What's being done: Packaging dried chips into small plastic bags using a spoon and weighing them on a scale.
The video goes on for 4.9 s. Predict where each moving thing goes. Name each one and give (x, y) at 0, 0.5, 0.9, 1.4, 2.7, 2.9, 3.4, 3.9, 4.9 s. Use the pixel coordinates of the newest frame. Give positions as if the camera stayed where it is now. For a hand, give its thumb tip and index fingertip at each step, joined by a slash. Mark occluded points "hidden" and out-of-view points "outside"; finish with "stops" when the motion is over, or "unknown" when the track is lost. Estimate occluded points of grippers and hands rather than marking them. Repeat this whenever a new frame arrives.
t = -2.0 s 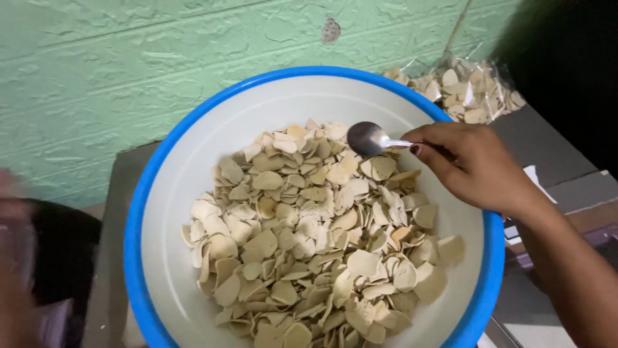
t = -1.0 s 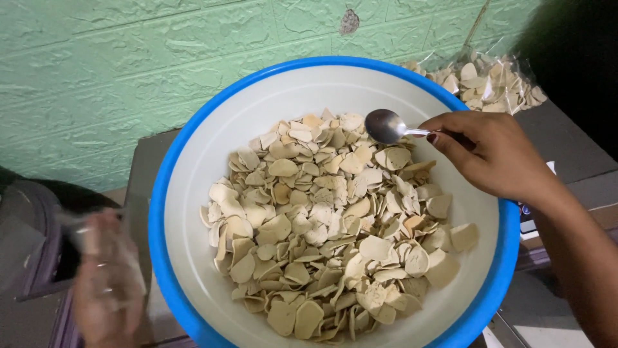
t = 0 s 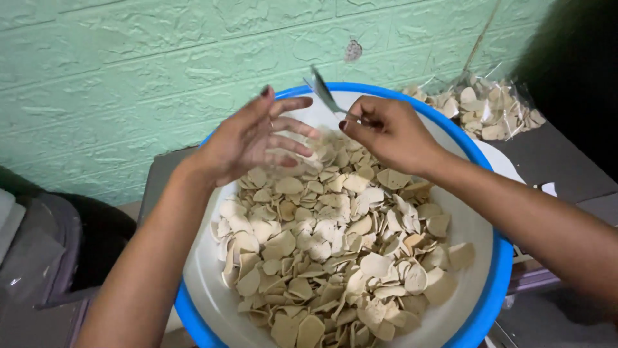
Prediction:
metal spoon: (333, 105) (328, 133) (331, 131) (339, 122) (332, 147) (337, 141) (328, 199) (332, 137) (345, 212)
small clear plastic bag: (295, 145) (315, 134) (314, 140) (316, 157) (319, 166) (317, 162) (322, 188) (308, 182) (310, 186)
left hand: (282, 111)/(313, 106) (300, 165)/(300, 123) (299, 160)/(305, 124) (310, 171)/(320, 144) (299, 171)/(307, 143) (293, 165)/(303, 130) (322, 220)/(337, 158) (307, 213)/(310, 173) (306, 204)/(307, 171)
right hand: (344, 126)/(351, 134) (353, 138)/(357, 142) (353, 138)/(355, 142) (348, 149)/(329, 150) (338, 178)/(324, 132) (346, 175)/(330, 129) (349, 203)/(315, 175) (351, 150)/(350, 132) (361, 200)/(362, 201)

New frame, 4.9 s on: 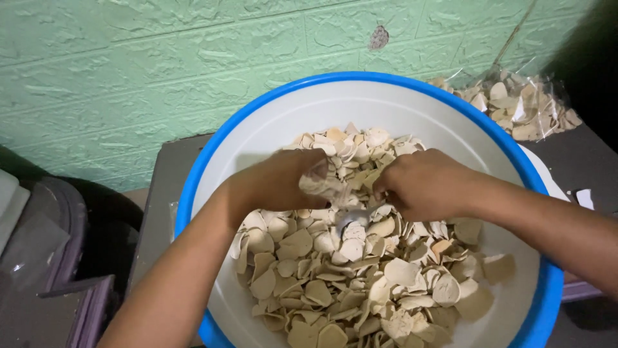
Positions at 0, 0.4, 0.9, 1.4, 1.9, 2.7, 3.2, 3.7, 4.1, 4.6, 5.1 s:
metal spoon: (367, 214) (371, 234) (366, 238) (371, 245) (365, 208) (362, 179) (382, 222) (363, 229) (377, 227) (362, 218) (361, 193)
small clear plastic bag: (330, 184) (339, 177) (334, 184) (320, 180) (325, 169) (337, 180) (328, 191) (330, 183) (331, 182) (339, 187) (342, 184)
left hand: (327, 204)/(326, 167) (326, 194)/(337, 165) (334, 177)/(319, 179) (313, 163)/(312, 162) (309, 160)/(323, 148) (314, 183)/(351, 169) (307, 164)/(322, 175) (320, 166)/(330, 161) (317, 165)/(330, 158) (322, 168)/(345, 166) (325, 170)/(346, 169)
right hand: (385, 201)/(385, 203) (381, 222)/(381, 221) (376, 218)/(372, 222) (385, 225)/(378, 227) (380, 197)/(390, 191) (384, 173)/(398, 180) (408, 202)/(420, 212) (381, 218)/(383, 218) (380, 230)/(382, 227) (382, 213)/(385, 206) (383, 189)/(397, 195)

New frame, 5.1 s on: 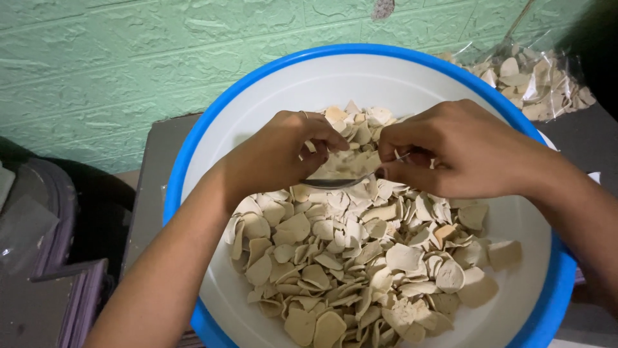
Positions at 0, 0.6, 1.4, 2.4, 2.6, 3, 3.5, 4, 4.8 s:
metal spoon: (363, 176) (394, 177) (373, 215) (367, 224) (366, 221) (367, 200) (348, 179) (356, 173) (393, 226)
small clear plastic bag: (343, 166) (330, 166) (337, 168) (338, 174) (337, 174) (335, 177) (337, 181) (336, 181) (325, 177)
left hand: (325, 152)/(347, 151) (304, 145)/(330, 143) (307, 148)/(334, 150) (309, 149)/(336, 150) (311, 151)/(335, 150) (310, 153)/(337, 155) (305, 161)/(338, 164) (297, 160)/(337, 165) (301, 145)/(330, 151)
right hand: (387, 172)/(402, 178) (411, 157)/(432, 162) (375, 194)/(397, 205) (386, 212)/(396, 210) (386, 205)/(395, 208) (392, 187)/(393, 181) (390, 174)/(395, 177) (387, 169)/(398, 171) (407, 205)/(416, 208)

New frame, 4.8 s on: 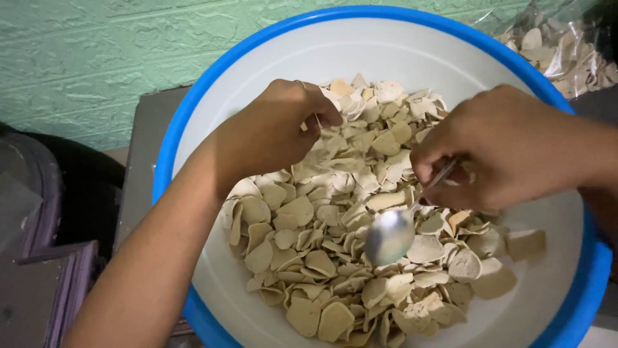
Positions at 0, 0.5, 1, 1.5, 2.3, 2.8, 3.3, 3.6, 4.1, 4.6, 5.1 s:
metal spoon: (408, 212) (387, 219) (397, 217) (382, 211) (384, 172) (380, 174) (384, 190) (379, 218) (391, 224) (381, 212) (380, 181)
small clear plastic bag: (333, 157) (338, 155) (338, 155) (337, 158) (347, 161) (346, 163) (336, 160) (337, 160) (337, 160) (342, 165) (340, 167)
left hand: (307, 120)/(340, 127) (305, 120)/(339, 128) (307, 121)/(339, 127) (309, 126)/(342, 128) (321, 138)/(348, 142) (314, 134)/(346, 138) (306, 122)/(339, 129) (305, 125)/(339, 131) (310, 123)/(338, 132) (318, 140)/(345, 136) (314, 135)/(346, 140)
right hand: (425, 189)/(434, 191) (399, 201)/(417, 202) (403, 209)/(413, 206) (406, 199)/(412, 199) (413, 165)/(423, 161) (412, 166)/(421, 170) (418, 172)/(422, 182) (409, 196)/(401, 205) (415, 198)/(406, 212) (413, 197)/(405, 196) (407, 174)/(416, 188)

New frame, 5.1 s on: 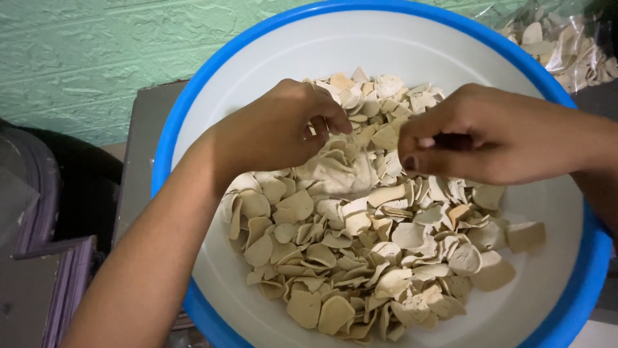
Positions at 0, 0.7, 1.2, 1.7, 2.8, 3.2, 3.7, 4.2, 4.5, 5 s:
metal spoon: (381, 176) (388, 219) (391, 226) (400, 236) (399, 230) (379, 201) (371, 181) (385, 218) (382, 229) (374, 236)
right hand: (408, 170)/(417, 184) (408, 197)/(420, 207) (413, 200)/(420, 211) (414, 216)/(417, 222) (412, 211)/(419, 217) (409, 193)/(412, 191) (406, 171)/(408, 179) (416, 197)/(422, 209) (405, 208)/(409, 218) (399, 217)/(396, 224)

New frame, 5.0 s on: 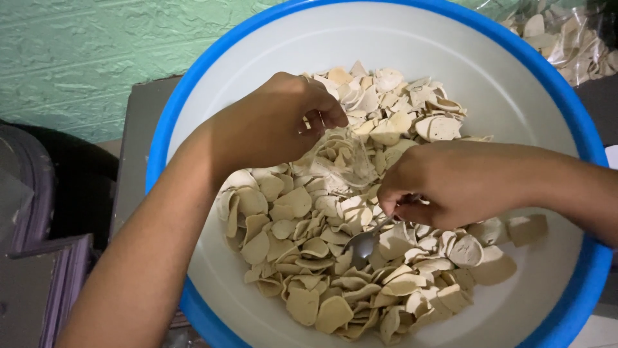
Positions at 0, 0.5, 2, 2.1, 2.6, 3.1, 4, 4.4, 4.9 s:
metal spoon: (374, 233) (378, 237) (376, 209) (371, 194) (370, 167) (355, 175) (488, 2) (433, 46) (485, 20)
small clear plastic bag: (341, 158) (342, 158) (340, 158) (340, 158) (340, 156) (347, 141) (359, 71) (354, 71) (358, 60)
left hand: (311, 126)/(342, 128) (309, 127)/(343, 130) (311, 128)/(342, 128) (312, 129)/(342, 128) (313, 128)/(343, 130) (334, 127)/(357, 114) (371, 140)/(372, 96) (361, 148)/(355, 51) (361, 110)/(352, 28)
right hand: (399, 214)/(396, 220) (405, 209)/(400, 219) (409, 184)/(415, 199) (407, 173)/(405, 186) (409, 147)/(409, 163) (384, 162)/(370, 160) (462, 23)/(459, 31) (393, 94)/(401, 101) (425, 58)/(429, 41)

